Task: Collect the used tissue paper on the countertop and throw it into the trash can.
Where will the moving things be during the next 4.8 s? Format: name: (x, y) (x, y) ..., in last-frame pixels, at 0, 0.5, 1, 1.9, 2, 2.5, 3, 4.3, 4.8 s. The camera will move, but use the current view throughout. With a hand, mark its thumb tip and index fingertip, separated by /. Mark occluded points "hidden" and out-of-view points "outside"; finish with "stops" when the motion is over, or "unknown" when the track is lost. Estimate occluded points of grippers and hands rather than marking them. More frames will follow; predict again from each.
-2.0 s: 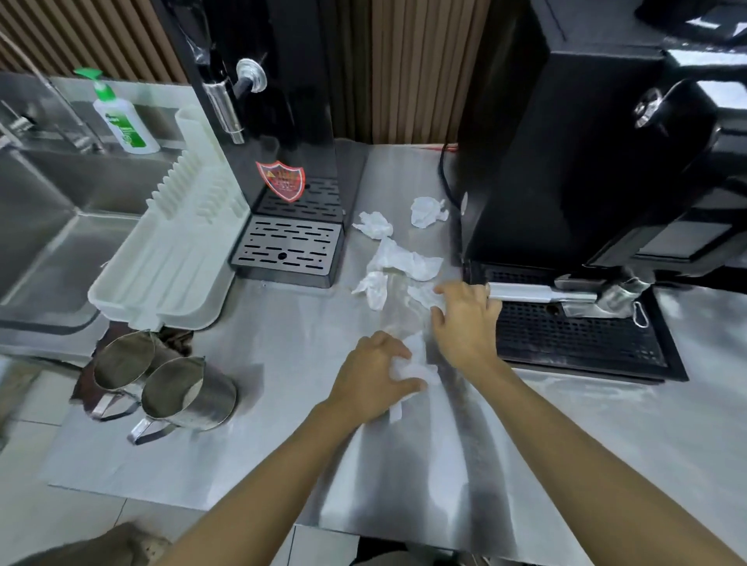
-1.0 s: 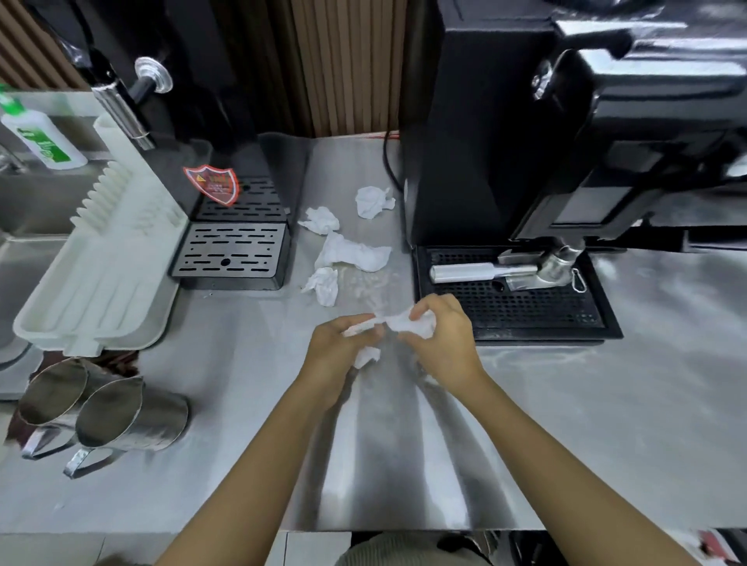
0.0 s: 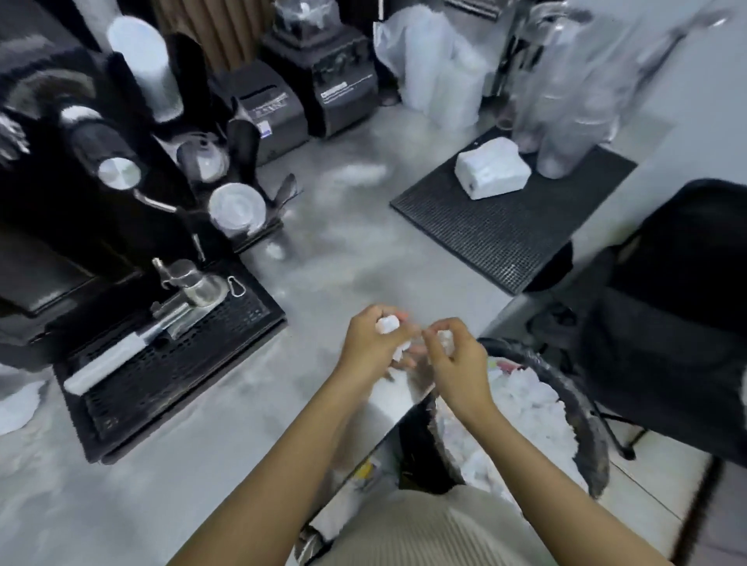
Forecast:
crumpled white tissue: (391, 330) (525, 375) hidden hidden hidden hidden hidden hidden hidden
crumpled white tissue: (445, 340) (583, 402) hidden hidden hidden hidden hidden hidden hidden
crumpled white tissue: outside outside outside outside outside outside outside (41, 456) (190, 376)
long crumpled white tissue: (17, 407) (17, 407) (17, 407) (17, 407) (17, 407) (17, 407) (17, 407) (108, 410) (258, 364)
left hand: (420, 324)/(407, 324) (565, 379)/(526, 377) (518, 371)/(520, 370) (265, 406)/(277, 396) (229, 426)/(242, 415) outside/(8, 495) outside (46, 449)/(44, 430) (199, 370)/(208, 355)
right hand: (428, 329)/(428, 334) (579, 386)/(582, 383) (551, 384)/(550, 375) (289, 399)/(281, 392) (257, 416)/(246, 408) (88, 494)/(69, 489) outside (100, 405)/(51, 416) (272, 350)/(231, 360)

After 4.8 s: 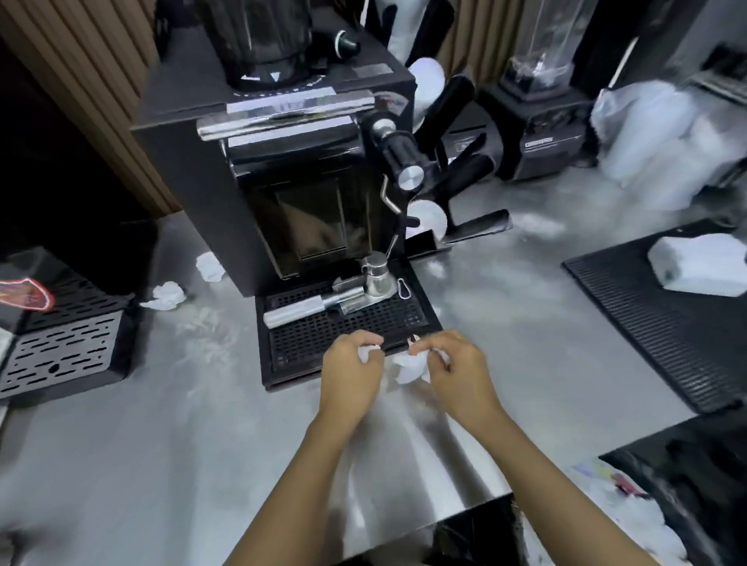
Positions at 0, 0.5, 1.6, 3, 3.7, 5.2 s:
crumpled white tissue: (368, 351) (471, 351) (719, 483) hidden hidden hidden
long crumpled white tissue: (412, 365) (524, 379) outside hidden hidden hidden
left hand: (374, 349)/(385, 340) (478, 350)/(489, 344) (741, 494)/(743, 488) (481, 397)/(490, 391) (278, 417)/(287, 408) (168, 310)/(175, 314)
right hand: (439, 360)/(410, 354) (552, 378)/(528, 367) outside (515, 420)/(509, 411) (312, 421)/(299, 415) (206, 281)/(207, 275)

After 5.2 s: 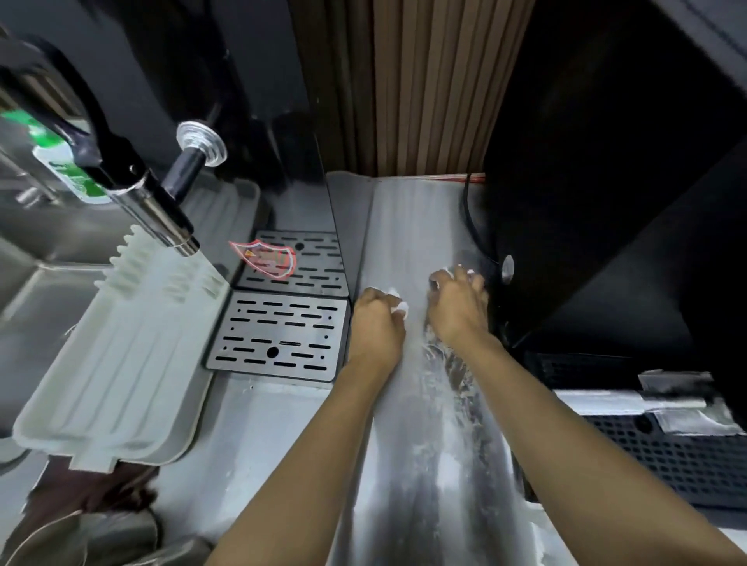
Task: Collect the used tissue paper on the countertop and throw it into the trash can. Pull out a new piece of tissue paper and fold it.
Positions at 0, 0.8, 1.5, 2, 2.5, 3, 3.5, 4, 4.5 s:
small crumpled white tissue: (397, 305) (468, 393) outside outside outside outside hidden hidden hidden
round crumpled white tissue: (453, 275) (526, 425) outside outside outside outside hidden hidden hidden
left hand: (391, 313)/(398, 321) (472, 385)/(474, 378) outside outside outside outside outside outside outside
right hand: (438, 289)/(434, 277) (520, 424)/(494, 415) outside outside outside outside outside outside outside

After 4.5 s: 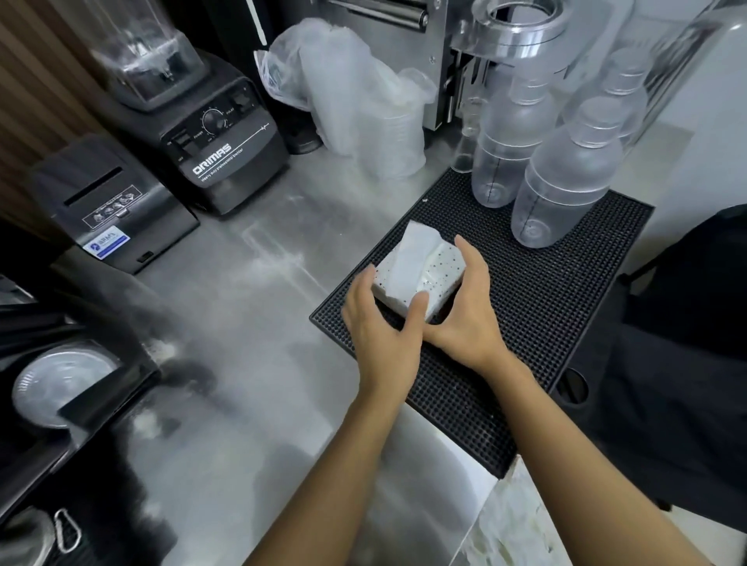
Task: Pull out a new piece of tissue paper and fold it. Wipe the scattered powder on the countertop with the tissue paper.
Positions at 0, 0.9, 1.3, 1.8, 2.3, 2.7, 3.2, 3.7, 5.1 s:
flat white tissue sheet: hidden (370, 176) (302, 315) (226, 471) outside outside outside outside outside
left hand: (423, 293)/(376, 265) (349, 171)/(354, 188) (271, 303)/(270, 303) (202, 454)/(217, 432) outside outside outside outside outside
right hand: (400, 314)/(457, 236) (397, 316)/(447, 235) (389, 313)/(446, 239) (306, 390)/(313, 370) outside outside outside outside outside

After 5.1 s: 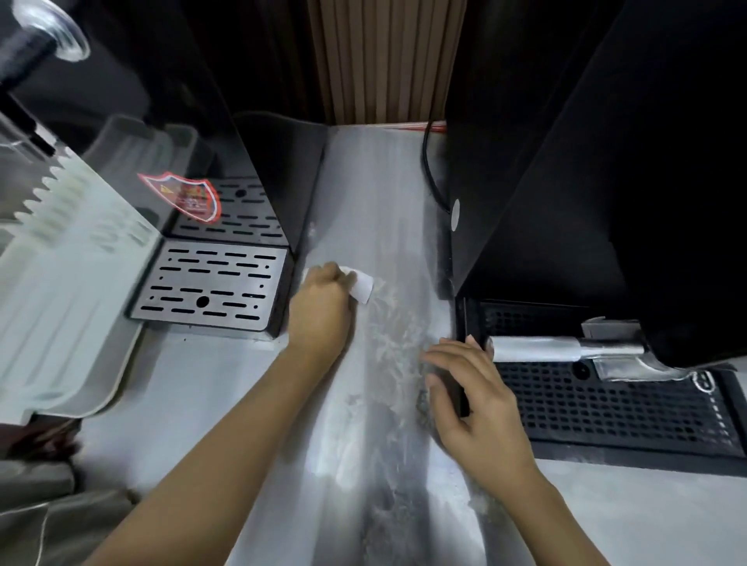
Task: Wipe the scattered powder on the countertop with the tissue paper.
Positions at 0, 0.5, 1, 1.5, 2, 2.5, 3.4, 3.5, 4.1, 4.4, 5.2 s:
flat white tissue sheet: (357, 285) (354, 240) (348, 236) (407, 320) (338, 196) (323, 239) (350, 340) (371, 393) (368, 310) (404, 328) (442, 345)
left hand: (338, 303)/(348, 287) (325, 253)/(344, 240) (325, 250)/(341, 240) (376, 325)/(400, 312) (324, 222)/(326, 207) (294, 261)/(308, 260) (325, 363)/(334, 345) (338, 409)/(357, 389) (345, 334)/(361, 313) (379, 338)/(393, 328) (404, 344)/(443, 342)
right hand: (434, 377)/(423, 359) (463, 376)/(437, 360) (444, 381)/(427, 377) (432, 375)/(429, 364) (434, 379)/(427, 372) (440, 378)/(428, 366) (441, 372)/(435, 364) (440, 374)/(435, 365) (453, 369)/(448, 377) (453, 367)/(450, 360) (476, 375)/(473, 375)

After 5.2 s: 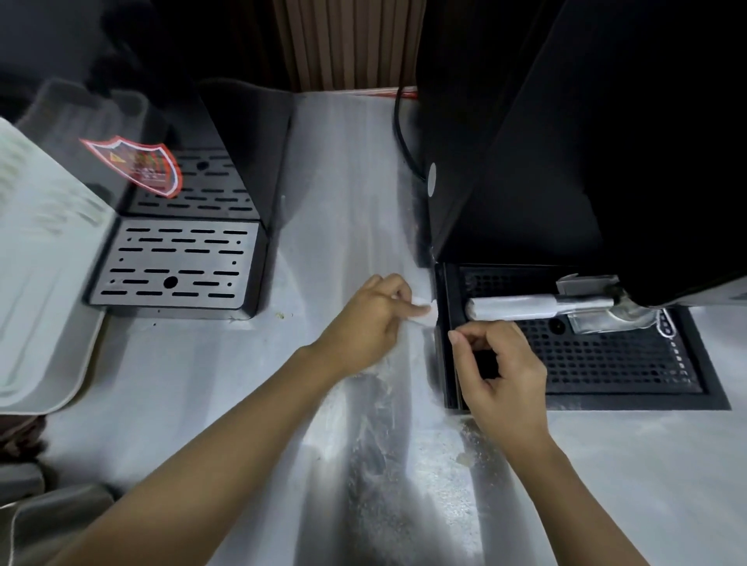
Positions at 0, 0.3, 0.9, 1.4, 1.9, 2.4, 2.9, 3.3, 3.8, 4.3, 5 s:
flat white tissue sheet: (424, 312) (412, 258) (406, 286) (365, 339) (384, 412) (418, 475) (427, 483) (364, 469) (313, 546) outside (394, 474)
left hand: (387, 314)/(425, 309) (382, 265)/(405, 257) (378, 296)/(399, 283) (339, 366)/(368, 335) (357, 429)/(382, 428) (383, 506)/(413, 477) (410, 527)/(423, 486) (350, 521)/(355, 475) outside/(310, 561) outside (387, 522)/(388, 476)
right hand: (460, 336)/(456, 336) (459, 339)/(453, 339) (471, 358)/(453, 344) (468, 357)/(457, 352) (466, 361)/(458, 359) (469, 361)/(460, 364) (468, 362)/(460, 364) (469, 364)/(460, 368) (470, 366)/(459, 368) (471, 367)/(460, 369) (557, 354)/(550, 359)

